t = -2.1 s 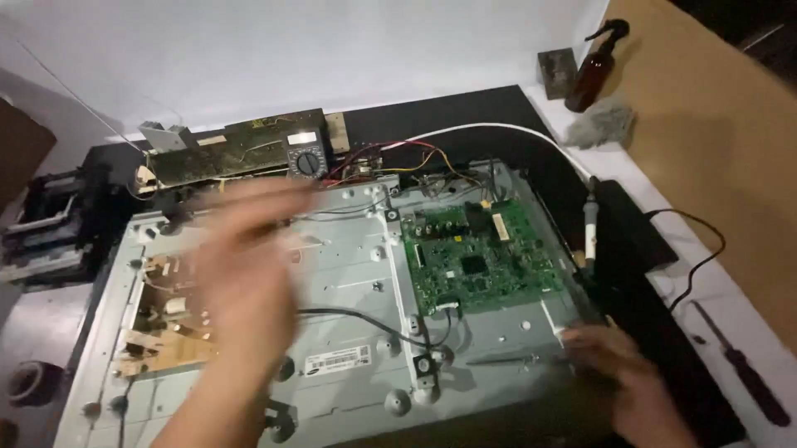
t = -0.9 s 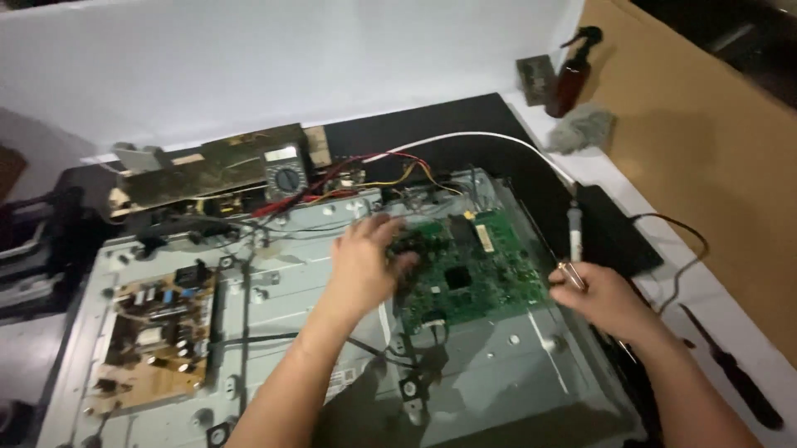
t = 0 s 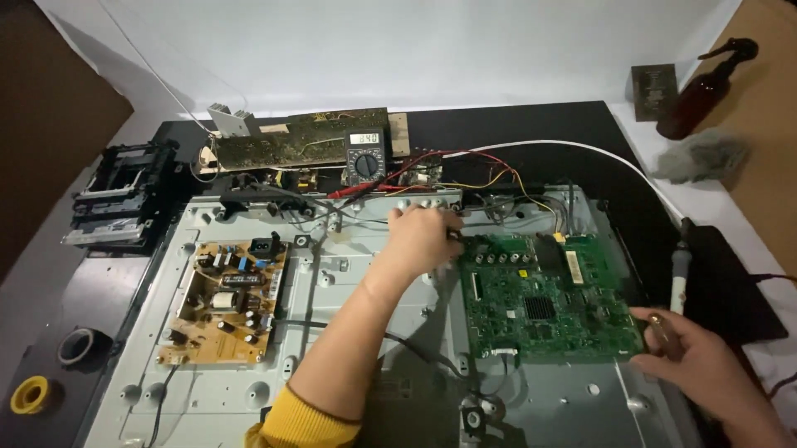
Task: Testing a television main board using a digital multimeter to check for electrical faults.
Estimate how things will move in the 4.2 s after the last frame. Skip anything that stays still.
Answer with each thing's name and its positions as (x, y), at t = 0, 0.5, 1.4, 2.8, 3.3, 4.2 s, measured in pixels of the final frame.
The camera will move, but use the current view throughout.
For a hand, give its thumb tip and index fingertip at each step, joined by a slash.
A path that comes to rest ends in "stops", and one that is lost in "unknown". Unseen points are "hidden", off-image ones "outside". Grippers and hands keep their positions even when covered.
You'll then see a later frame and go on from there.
green TV main board: (548, 299) (552, 298) (553, 299) (552, 301) (548, 299) (549, 277)
metal tweezers: (664, 333) (658, 331) (657, 332) (654, 334) (647, 332) (665, 342)
left hand: (456, 246)/(463, 221) (457, 247)/(458, 231) (456, 249)/(455, 234) (487, 241)/(486, 243) (485, 245)/(478, 238) outside/(82, 423)
right hand: (637, 362)/(634, 314) (629, 358)/(628, 311) (629, 363)/(627, 316) (625, 356)/(621, 313) (619, 357)/(622, 314) (660, 360)/(662, 312)

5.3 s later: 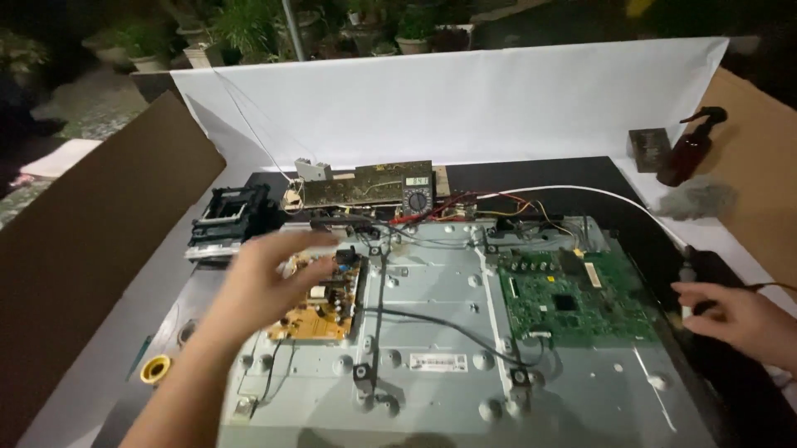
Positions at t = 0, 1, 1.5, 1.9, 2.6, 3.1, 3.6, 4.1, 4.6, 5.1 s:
left hand: (336, 269)/(342, 243) (396, 180)/(409, 164) (400, 182)/(409, 183) (403, 178)/(407, 182) (399, 179)/(406, 180) (399, 182)/(407, 179) (396, 182)/(406, 179) (397, 183)/(408, 176) (397, 188)/(407, 175) (400, 190)/(408, 175)
right hand: (685, 320)/(674, 287) (511, 221)/(503, 209) (422, 205)/(421, 205) (418, 211)/(428, 208) (421, 203)/(427, 205) (401, 194)/(407, 201) (407, 198)/(416, 204) (405, 204)/(412, 200) (406, 199)/(414, 199) (414, 204)/(424, 213)

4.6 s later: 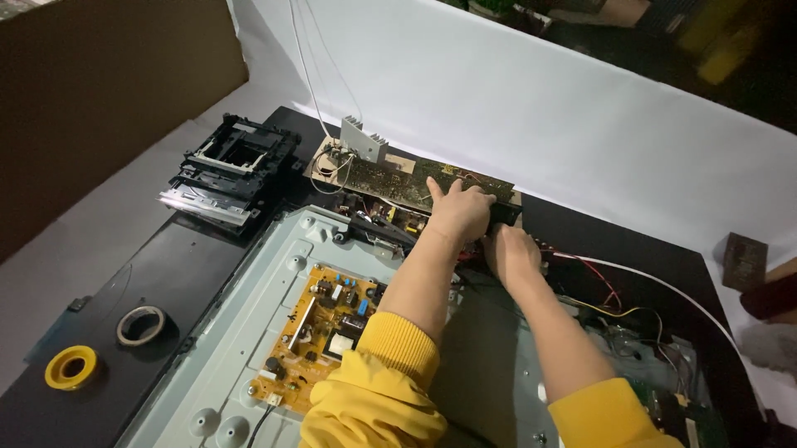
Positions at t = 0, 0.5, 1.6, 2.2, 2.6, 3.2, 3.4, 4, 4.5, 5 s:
right hand: (488, 239)/(492, 238) (483, 238)/(490, 253) (503, 244)/(505, 242) (501, 257)/(508, 254) (506, 248)/(500, 251) (497, 247)/(498, 243) (504, 245)/(500, 242) (499, 250)/(498, 241) (503, 255)/(504, 244) (516, 252)/(518, 243)

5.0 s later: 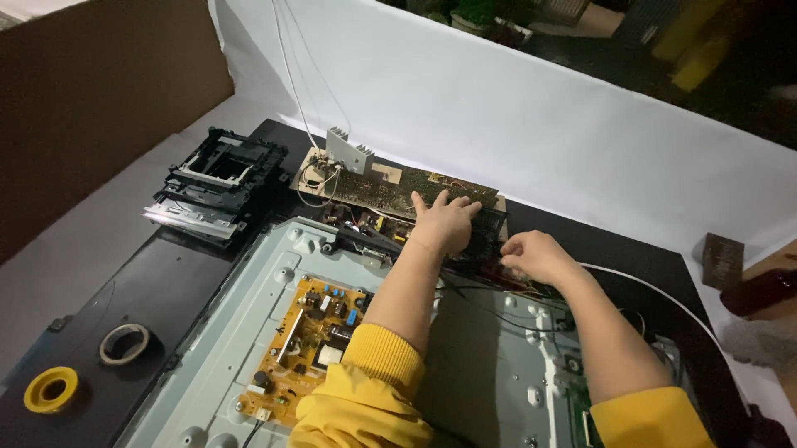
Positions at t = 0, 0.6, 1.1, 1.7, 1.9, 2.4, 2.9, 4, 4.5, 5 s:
left hand: (453, 227)/(476, 205) (455, 228)/(476, 205) (456, 228)/(476, 206) (453, 228)/(475, 207) (453, 226)/(475, 206) (454, 227)/(476, 204) (464, 221)/(479, 207) (455, 270)/(446, 257) (478, 260)/(470, 256) (511, 244)/(506, 244)
right hand: (502, 259)/(504, 250) (491, 260)/(491, 252) (484, 254)/(490, 250) (491, 248)/(488, 260) (491, 251)/(484, 255) (494, 254)/(496, 247) (564, 276)/(562, 268) (630, 314)/(624, 302) (635, 311)/(629, 296) (635, 293)/(628, 280)

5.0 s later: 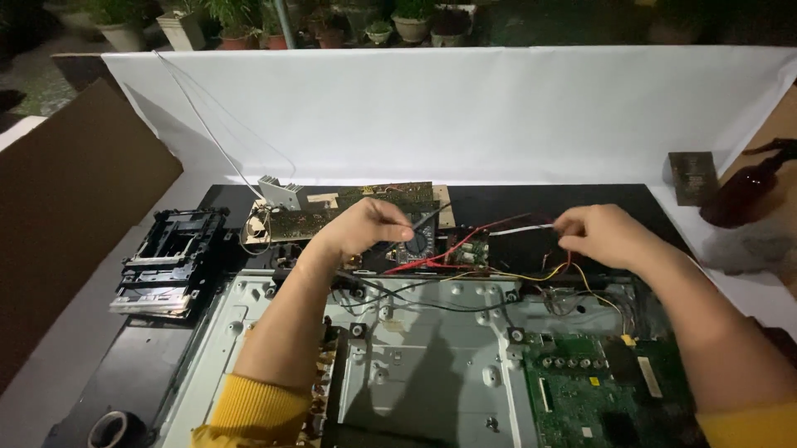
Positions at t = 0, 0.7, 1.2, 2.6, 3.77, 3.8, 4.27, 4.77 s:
red test probe: (408, 265) hidden hidden outside outside outside outside outside
black test probe: (426, 219) (584, 281) (572, 294) (774, 447) outside outside outside (796, 447)
left hand: (415, 238)/(413, 239) (479, 227)/(469, 235) (484, 233)/(478, 238) outside/(775, 390) outside outside outside outside
right hand: (562, 245)/(556, 234) (552, 227)/(548, 225) (568, 256)/(554, 251) outside outside outside outside/(775, 416) (745, 447)/(743, 441)

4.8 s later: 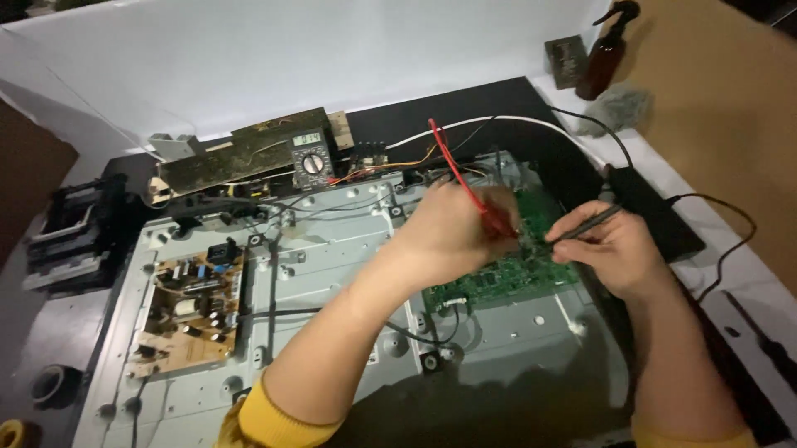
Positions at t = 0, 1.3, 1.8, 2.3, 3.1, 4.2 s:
red test probe: (497, 224) (531, 242) (518, 247) (503, 253) (506, 264) (497, 259)
black test probe: (585, 227) hidden hidden hidden (609, 233) (586, 241)
left hand: (507, 239)/(497, 241) (517, 262)/(522, 261) (543, 255)/(536, 251) (511, 274)/(523, 252) (517, 276)/(505, 274) (509, 269)/(514, 264)

